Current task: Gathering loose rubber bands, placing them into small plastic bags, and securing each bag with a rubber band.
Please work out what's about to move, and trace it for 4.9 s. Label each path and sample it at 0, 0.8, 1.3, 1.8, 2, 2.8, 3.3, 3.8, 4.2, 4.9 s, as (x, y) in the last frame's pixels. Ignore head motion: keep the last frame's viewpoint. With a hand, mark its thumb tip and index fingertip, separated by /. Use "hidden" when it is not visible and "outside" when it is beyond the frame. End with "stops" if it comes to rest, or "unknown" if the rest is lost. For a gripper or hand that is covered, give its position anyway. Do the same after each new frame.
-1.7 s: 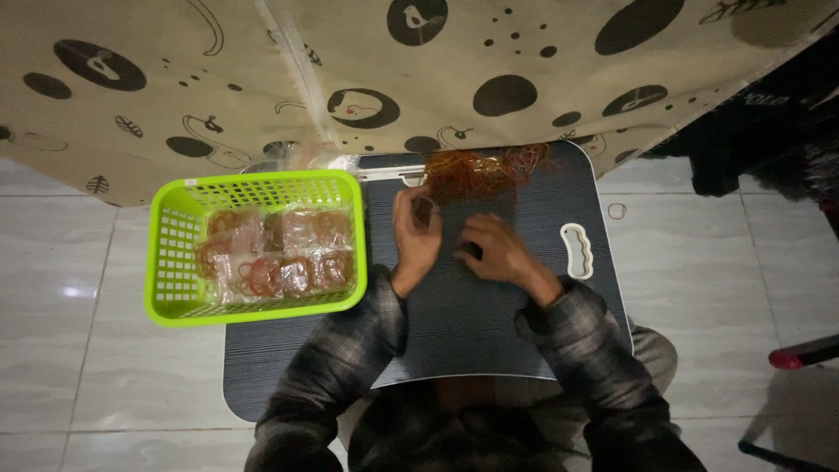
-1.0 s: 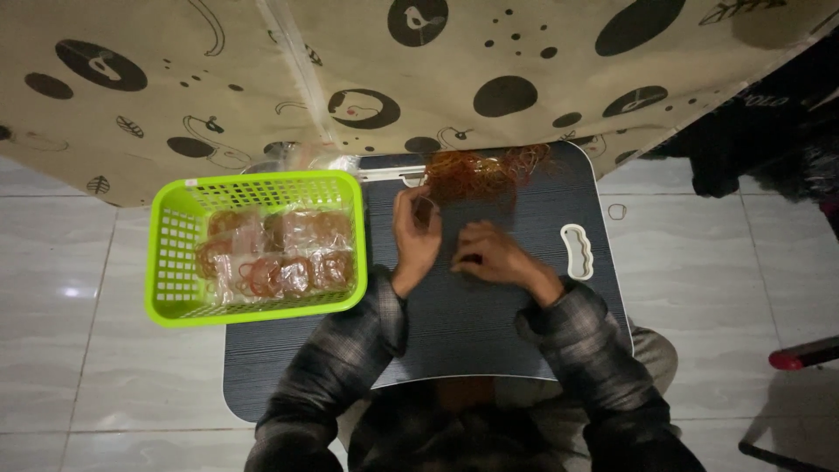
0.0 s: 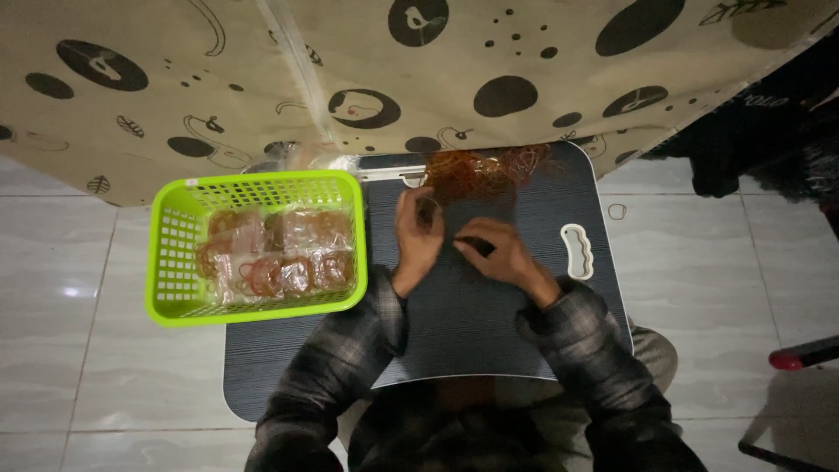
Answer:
small clear plastic bag with rubber bands: (426, 212) (426, 212) (446, 224) (424, 213) (447, 222) (426, 211) (427, 212) (427, 211) (432, 215) hidden
left hand: (437, 212)/(432, 190) (471, 241)/(471, 214) (456, 223)/(458, 200) (461, 238)/(471, 213) (457, 221)/(459, 201) (435, 213)/(430, 191) (435, 212)/(431, 190) (436, 214)/(432, 191) (443, 211)/(441, 195) (471, 234)/(474, 213)
right hand: (458, 244)/(453, 238) (447, 265)/(458, 250) (455, 254)/(450, 229) (444, 265)/(453, 253) (455, 250)/(453, 227) (448, 279)/(451, 268) (450, 256)/(455, 256) (469, 235)/(453, 243) (477, 227)/(465, 212) (439, 266)/(460, 254)

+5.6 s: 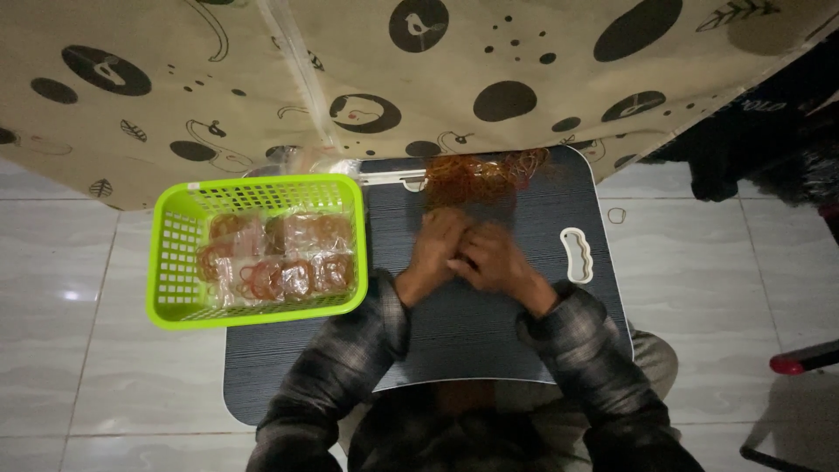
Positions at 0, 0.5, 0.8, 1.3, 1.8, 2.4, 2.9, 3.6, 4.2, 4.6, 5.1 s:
small clear plastic bag with rubber bands: hidden (455, 234) (454, 233) (450, 226) (453, 233) (437, 220) (437, 221) (441, 222) (447, 228) stops
left hand: (469, 240)/(473, 219) (464, 235)/(467, 210) (462, 238)/(466, 213) (458, 224)/(460, 206) (458, 238)/(466, 211) (444, 216)/(444, 199) (446, 219)/(445, 200) (451, 222)/(448, 202) (456, 226)/(458, 207) (471, 241)/(471, 217) (462, 231)/(462, 209)
right hand: (440, 263)/(456, 255) (445, 259)/(453, 246) (448, 257)/(455, 242) (457, 251)/(457, 236) (445, 258)/(447, 243) (473, 249)/(475, 227) (468, 249)/(464, 245) (482, 225)/(472, 219) (456, 251)/(450, 227) (441, 266)/(457, 259) (463, 255)/(456, 232)

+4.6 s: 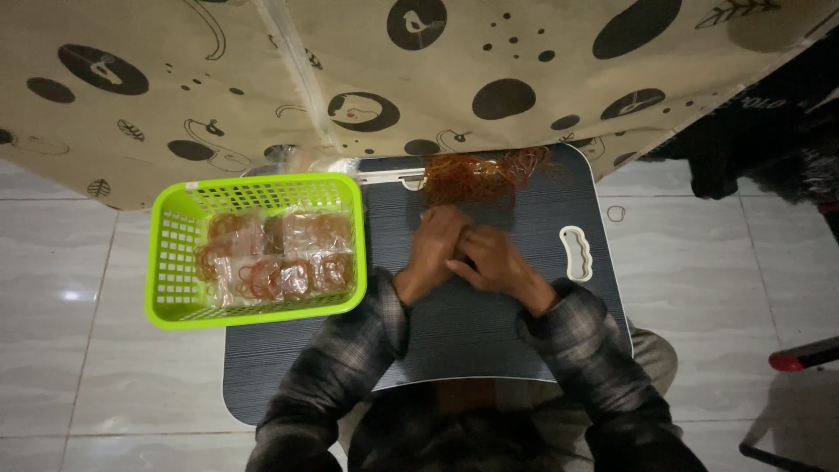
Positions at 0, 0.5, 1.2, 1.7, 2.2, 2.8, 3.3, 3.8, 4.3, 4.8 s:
left hand: (470, 239)/(470, 215) (461, 229)/(461, 207) (454, 232)/(457, 207) (450, 215)/(446, 198) (446, 217)/(442, 199) (449, 218)/(446, 200) (454, 219)/(452, 201) (474, 237)/(470, 219) (458, 237)/(462, 211) (461, 227)/(461, 208)
right hand: (441, 264)/(456, 257) (463, 254)/(455, 231) (449, 254)/(445, 233) (474, 232)/(469, 216) (469, 269)/(471, 265) (494, 215)/(479, 212) (465, 237)/(461, 229) (442, 266)/(457, 254) (454, 256)/(457, 239) (470, 242)/(462, 230)

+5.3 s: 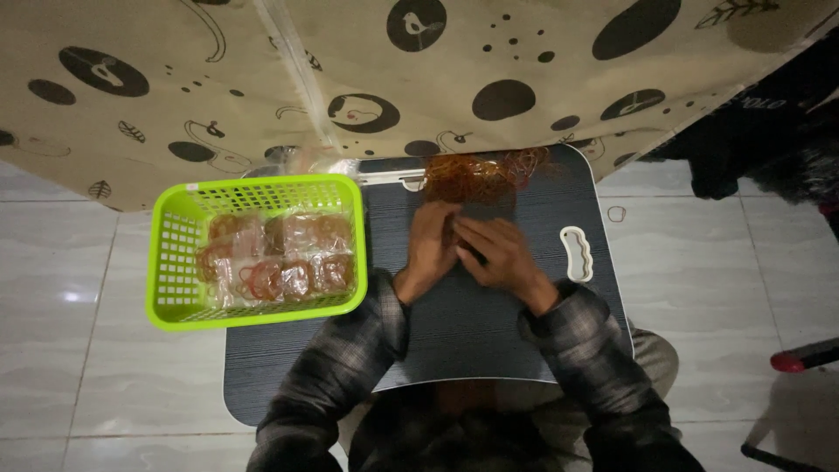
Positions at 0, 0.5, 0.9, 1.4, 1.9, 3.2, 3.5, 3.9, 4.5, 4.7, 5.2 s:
small clear plastic bag with rubber bands: (450, 228) (458, 239) (466, 223) (474, 230) (475, 236) (472, 234) (470, 236) (472, 237) (468, 242) stops
left hand: (458, 235)/(459, 207) (464, 239)/(469, 215) (468, 228)/(466, 200) (476, 238)/(469, 202) (477, 234)/(478, 236) (466, 219)/(470, 223) (465, 223)/(468, 224) (472, 224)/(470, 221) (469, 231)/(466, 227) (468, 232)/(465, 225) (461, 224)/(466, 218)
right hand: (455, 247)/(450, 227) (449, 257)/(453, 247) (476, 224)/(479, 199) (481, 213)/(472, 212) (487, 211)/(482, 212) (480, 209)/(477, 212) (474, 214)/(472, 216) (476, 214)/(473, 219) (475, 224)/(469, 227) (470, 222)/(472, 220) (471, 220)/(470, 220)

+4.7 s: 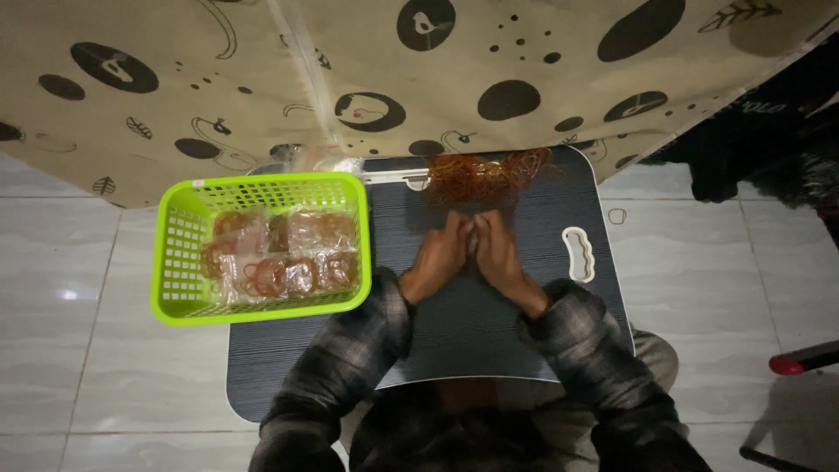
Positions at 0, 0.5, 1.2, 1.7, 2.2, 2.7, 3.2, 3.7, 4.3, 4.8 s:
small clear plastic bag with rubber bands: (472, 241) (469, 241) (313, 197) (215, 268) (251, 263) (246, 277) stops
empty small clear plastic bag: hidden hidden hidden hidden hidden hidden (307, 159) (306, 159) (464, 192) (464, 213)
left hand: (472, 232)/(468, 226) (465, 224)/(469, 218) (452, 215)/(449, 196) (454, 217)/(451, 204) (449, 215)/(451, 202) (448, 216)/(447, 200) (438, 218)/(431, 198) (447, 215)/(435, 190) (433, 214)/(440, 194) (460, 209)/(466, 209)
right hand: (474, 223)/(476, 221) (475, 220)/(474, 220) (326, 193)/(319, 186) (211, 277)/(199, 253) (281, 253)/(277, 234) (316, 167)/(310, 157) (323, 162)/(313, 147) (311, 153)/(303, 150) (498, 168)/(491, 172) (478, 201)/(476, 190)

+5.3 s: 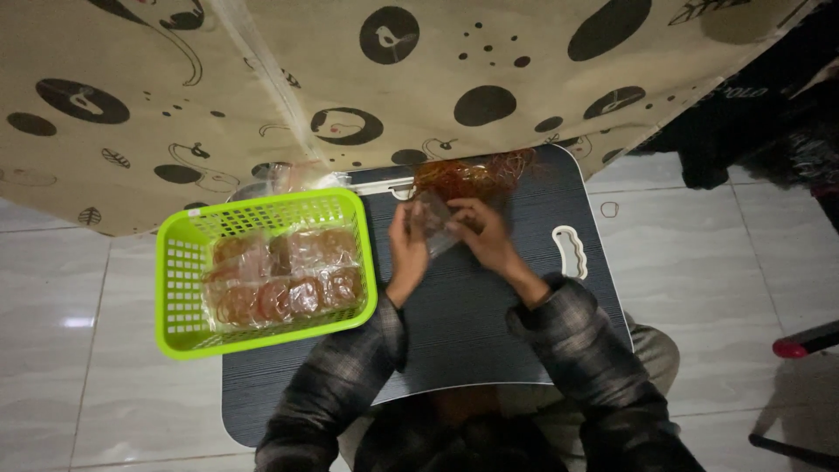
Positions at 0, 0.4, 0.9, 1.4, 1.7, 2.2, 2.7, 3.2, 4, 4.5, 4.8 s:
empty small clear plastic bag: (437, 222) (452, 212) (445, 220) (447, 226) (444, 223) (445, 225) (440, 228) (447, 222) (445, 214) (451, 209) (449, 208)
left hand: (421, 208)/(436, 211) (463, 241)/(464, 211) (452, 227)/(450, 230) (450, 225)/(438, 234) (446, 223)/(433, 237) (445, 223)/(433, 240) (440, 228)/(427, 242) (448, 227)/(438, 233) (453, 231)/(432, 196) (435, 215)/(420, 190) (430, 219)/(406, 193)
right hand: (447, 224)/(447, 204) (473, 205)/(470, 190) (472, 220)/(474, 207) (455, 238)/(455, 232) (445, 244)/(449, 237) (448, 242)/(447, 225) (443, 250)/(441, 239) (441, 233)/(442, 231) (462, 214)/(460, 206) (482, 199)/(478, 193) (485, 201)/(482, 194)

